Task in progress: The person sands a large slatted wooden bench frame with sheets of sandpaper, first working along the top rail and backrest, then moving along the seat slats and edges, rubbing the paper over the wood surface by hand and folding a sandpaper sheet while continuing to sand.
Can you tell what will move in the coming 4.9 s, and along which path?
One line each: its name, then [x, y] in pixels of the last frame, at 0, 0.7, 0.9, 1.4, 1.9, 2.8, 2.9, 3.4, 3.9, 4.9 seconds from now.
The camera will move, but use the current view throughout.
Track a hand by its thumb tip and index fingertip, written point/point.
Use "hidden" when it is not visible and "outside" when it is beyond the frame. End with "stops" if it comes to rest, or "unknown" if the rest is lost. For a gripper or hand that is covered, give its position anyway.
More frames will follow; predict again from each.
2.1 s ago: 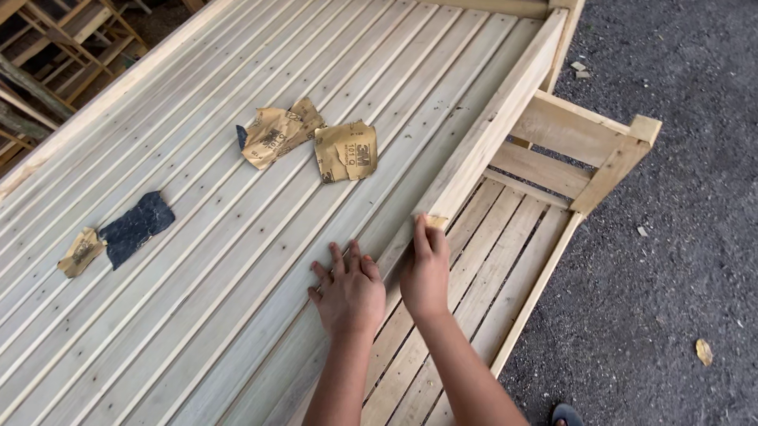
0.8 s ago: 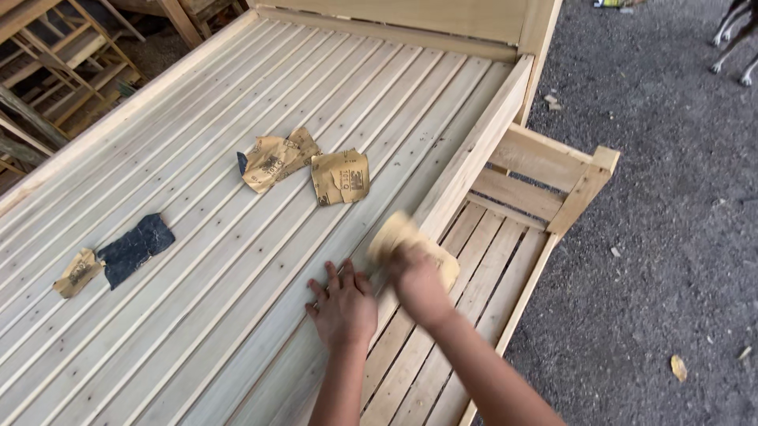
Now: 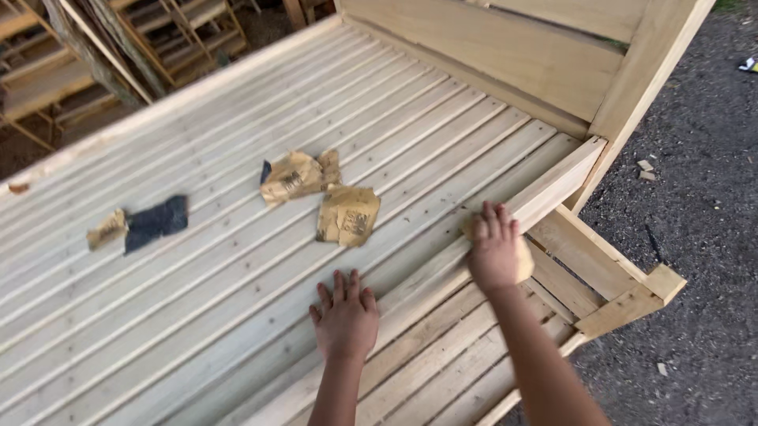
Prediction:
tan sandpaper sheet: [502, 248] [450, 274] [520, 231] [492, 246] [501, 234] [494, 236] [513, 215] [498, 224] [503, 235] [507, 219]
left hand: [366, 289]/[352, 270] [394, 260]/[375, 241] [393, 260]/[374, 242] [394, 258]/[377, 241] [397, 257]/[379, 239] [399, 258]/[380, 239] [400, 258]/[381, 238] [435, 236]/[417, 216] stops
right hand: [470, 246]/[463, 214] [443, 273]/[418, 246] [490, 240]/[476, 202] [481, 236]/[454, 201] [487, 237]/[452, 211] [468, 253]/[460, 240] [483, 232]/[471, 235] [475, 241]/[464, 244] [497, 252]/[467, 229] [481, 238]/[473, 232]

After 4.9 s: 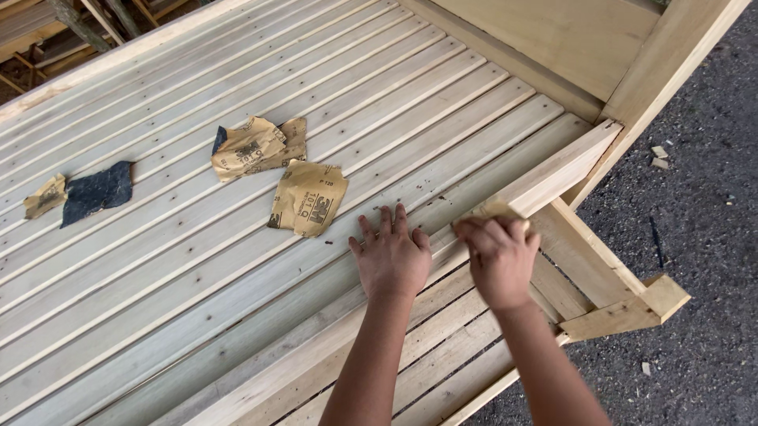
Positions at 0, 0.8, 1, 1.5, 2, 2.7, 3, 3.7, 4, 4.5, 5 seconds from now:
tan sandpaper sheet: [495, 217] [498, 223] [495, 221] [505, 226] [501, 227] [515, 224] [496, 232] [487, 221] [478, 223] [503, 220] [487, 223]
right hand: [464, 236]/[456, 229] [476, 250]/[454, 223] [472, 251]/[451, 217] [482, 256]/[452, 217] [487, 263]/[447, 222] [501, 243]/[465, 202] [484, 249]/[435, 210] [479, 239]/[443, 196] [472, 245]/[445, 196] [478, 245]/[458, 209] [485, 231]/[445, 207]

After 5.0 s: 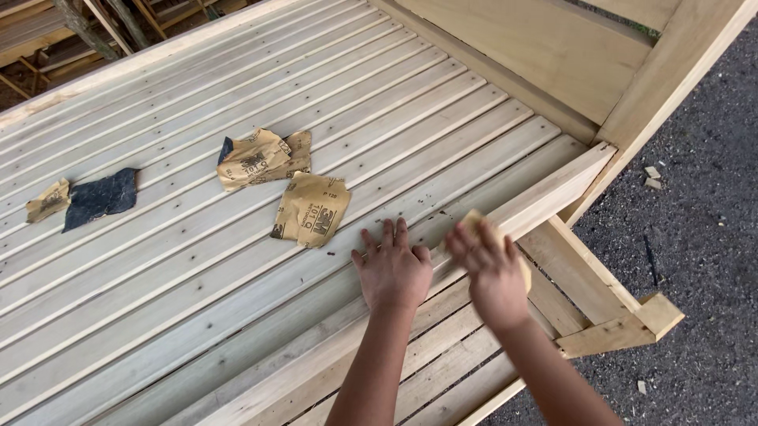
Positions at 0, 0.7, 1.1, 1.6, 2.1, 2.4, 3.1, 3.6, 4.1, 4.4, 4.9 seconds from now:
tan sandpaper sheet: [488, 244] [496, 222] [488, 239] [491, 234] [489, 236] [520, 184] [434, 184] [405, 196] [419, 199] [391, 212] [404, 208]
left hand: [414, 249]/[396, 219] [413, 247]/[396, 217] [415, 248]/[396, 218] [413, 247]/[395, 217] [412, 247]/[394, 218] [411, 246]/[392, 219] [395, 239]/[369, 209] [383, 233]/[375, 204] [355, 235]/[347, 209] [353, 235]/[348, 210] [409, 242]/[398, 221]
right hand: [485, 251]/[446, 226] [470, 254]/[460, 237] [465, 270]/[447, 252] [479, 259]/[452, 249] [484, 263]/[461, 245] [503, 199]/[507, 186] [428, 219]/[412, 196] [419, 226]/[398, 228] [435, 224]/[419, 238] [414, 238]/[403, 246] [434, 228]/[419, 230]

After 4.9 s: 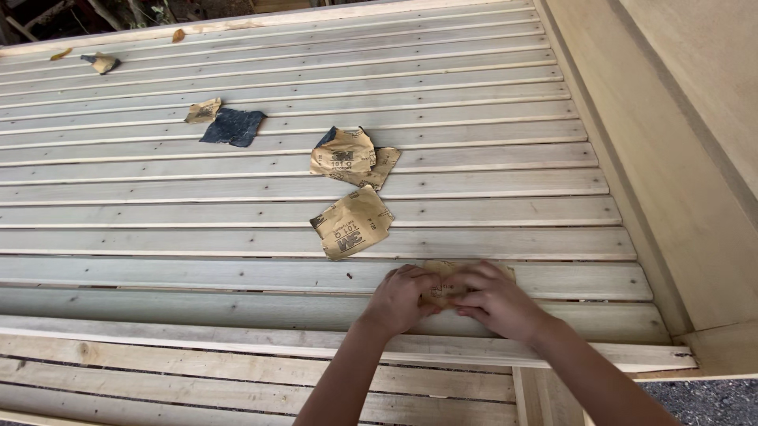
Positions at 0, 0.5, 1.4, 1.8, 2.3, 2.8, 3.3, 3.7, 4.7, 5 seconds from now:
tan sandpaper sheet: [456, 279] [453, 268] [431, 285] [473, 281] [488, 280] [494, 290] [493, 290] [466, 293] [433, 290] [484, 290]
left hand: [440, 313]/[443, 288] [430, 301]/[433, 296] [424, 306]/[430, 302] [464, 302]/[469, 301] [479, 301]/[487, 300] [479, 309]/[490, 306] [477, 308]/[486, 305] [450, 316]/[458, 308] [425, 312]/[424, 298] [480, 315]/[471, 301]
right hand: [471, 316]/[457, 307] [468, 301]/[458, 292] [449, 311]/[445, 307] [477, 307]/[475, 305] [486, 310]/[479, 306] [484, 311]/[481, 311] [476, 312]/[474, 309] [465, 309]/[466, 309] [451, 308]/[457, 304] [480, 303]/[485, 301]

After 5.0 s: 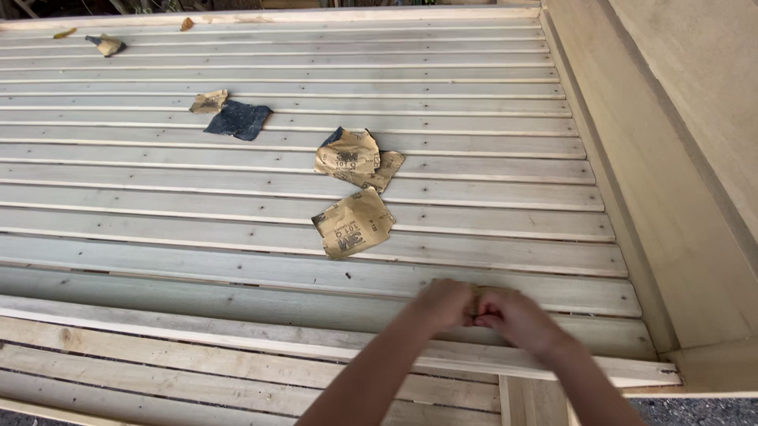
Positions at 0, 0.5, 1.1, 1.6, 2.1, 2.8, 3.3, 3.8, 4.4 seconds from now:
tan sandpaper sheet: [477, 302] [460, 294] [482, 277] [459, 262] [453, 256] [474, 300] [483, 295] [473, 295] [448, 279]
left hand: [472, 326]/[464, 312] [450, 307]/[452, 305] [456, 272]/[453, 267] [414, 263]/[404, 236] [402, 249]/[392, 222] [384, 243]/[377, 224] [403, 252]/[398, 224] [426, 270]/[421, 240] [419, 260]/[411, 232]
right hand: [473, 315]/[477, 312] [455, 302]/[455, 303] [477, 309]/[465, 266] [449, 308]/[446, 272] [443, 302]/[441, 271] [461, 327]/[454, 302] [462, 325]/[459, 295] [448, 329]/[450, 296] [423, 310]/[427, 273]

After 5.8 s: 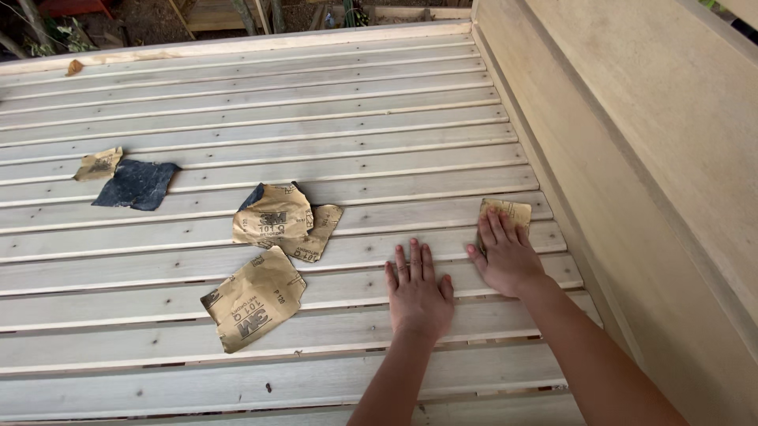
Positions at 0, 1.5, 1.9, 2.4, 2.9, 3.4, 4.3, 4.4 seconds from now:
tan sandpaper sheet: [505, 224] [513, 265] [511, 260] [525, 277] [506, 255] [499, 222] [397, 267] [394, 235]
left hand: [446, 277]/[423, 245] [449, 273]/[428, 242] [448, 273]/[426, 242] [449, 273]/[429, 242] [447, 273]/[427, 241] [447, 271]/[427, 242] [340, 265]/[324, 237] [340, 261]/[325, 232]
right hand: [472, 260]/[487, 225] [496, 311]/[495, 274] [499, 310]/[497, 277] [496, 309]/[488, 267] [493, 305]/[491, 271] [460, 261]/[474, 226] [370, 298]/[373, 253] [368, 272]/[376, 237]

